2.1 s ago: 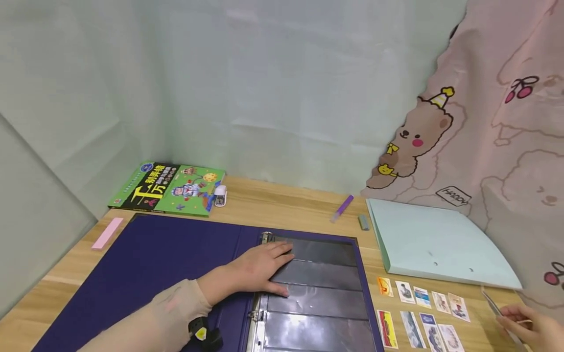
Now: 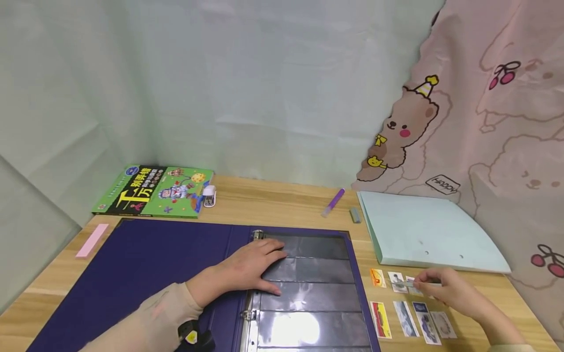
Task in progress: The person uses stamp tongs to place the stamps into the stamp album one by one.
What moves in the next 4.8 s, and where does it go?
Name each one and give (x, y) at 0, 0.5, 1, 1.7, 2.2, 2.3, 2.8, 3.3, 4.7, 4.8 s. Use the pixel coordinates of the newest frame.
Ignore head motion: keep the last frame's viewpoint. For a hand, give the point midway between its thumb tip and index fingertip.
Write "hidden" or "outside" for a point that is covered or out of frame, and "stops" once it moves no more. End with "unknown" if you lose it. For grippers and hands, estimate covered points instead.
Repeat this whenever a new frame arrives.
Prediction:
metal stamp tongs: (412, 284) (404, 283) (397, 283) (396, 282) (398, 276) (398, 273) (389, 265) (379, 260) stops
small orange stamp: (378, 278) (373, 277) (369, 277) (370, 274) (370, 267) (370, 264) (360, 257) (352, 253) stops
right hand: (405, 286) (400, 286) (395, 286) (396, 284) (399, 278) (399, 276) (387, 267) (379, 262) stops

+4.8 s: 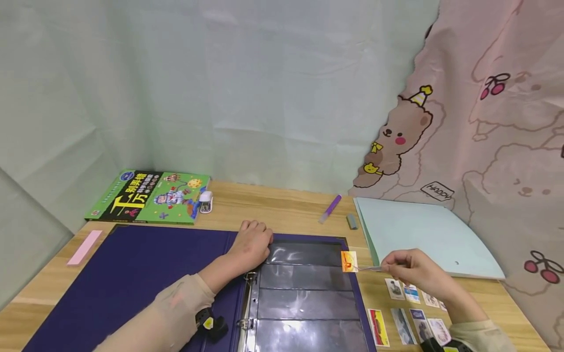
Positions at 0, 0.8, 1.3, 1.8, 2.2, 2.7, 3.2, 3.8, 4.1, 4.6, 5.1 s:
metal stamp tongs: (375, 268) (368, 265) (363, 267) (361, 269) (357, 264) (347, 243) (329, 225) (315, 226) (314, 227) (313, 226) (308, 233)
small orange stamp: (349, 261) (339, 265) (334, 269) (331, 270) (329, 264) (320, 242) (304, 228) (292, 235) (292, 236) (293, 235) (289, 246)
left hand: (257, 246) (264, 243) (263, 244) (265, 247) (265, 247) (268, 247) stops
right hand: (377, 270) (368, 267) (362, 269) (360, 270) (357, 265) (345, 245) (327, 228) (312, 228) (309, 228) (311, 228) (305, 233)

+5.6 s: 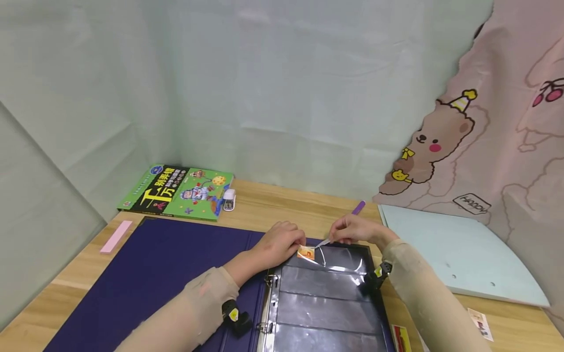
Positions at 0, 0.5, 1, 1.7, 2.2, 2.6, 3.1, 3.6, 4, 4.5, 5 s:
metal stamp tongs: (325, 242) (323, 243) (340, 224) (377, 222) (419, 238) (457, 265) (474, 296) (473, 316) (465, 317) (457, 316) (451, 315)
right hand: (322, 240) (321, 243) (335, 226) (378, 224) (423, 242) (459, 270) (477, 304) (470, 320) (458, 319) (456, 319) (452, 319)

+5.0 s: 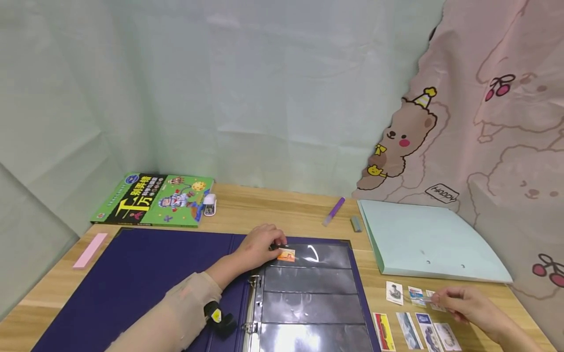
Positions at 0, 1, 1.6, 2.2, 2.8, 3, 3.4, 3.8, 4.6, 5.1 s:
metal stamp tongs: (427, 299) (420, 286) (403, 261) (373, 240) (345, 231) (339, 232) (334, 235) (333, 235) (327, 240) (324, 244)
white stamp with gray portrait: (395, 292) (388, 278) (373, 255) (345, 235) (320, 228) (313, 231) (308, 237) (307, 237) (305, 249) (304, 252)
right hand: (428, 303) (421, 289) (405, 264) (372, 242) (342, 233) (335, 234) (330, 236) (329, 237) (324, 239) (324, 242)

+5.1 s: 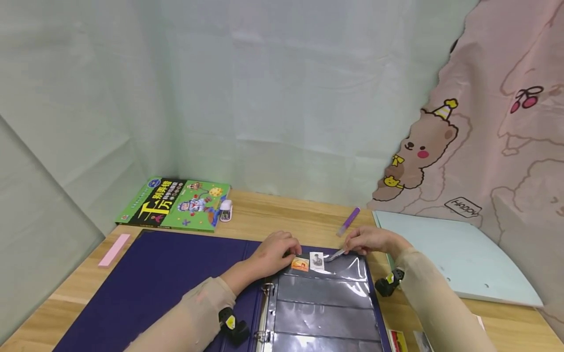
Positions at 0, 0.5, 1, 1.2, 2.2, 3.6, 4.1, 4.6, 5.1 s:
metal stamp tongs: (338, 253) (345, 242) (339, 245) (336, 248) (342, 241) (425, 250) (459, 287) (464, 314) (473, 319)
right hand: (338, 251) (342, 245) (336, 246) (334, 248) (339, 242) (429, 255) (463, 289) (466, 315) (471, 320)

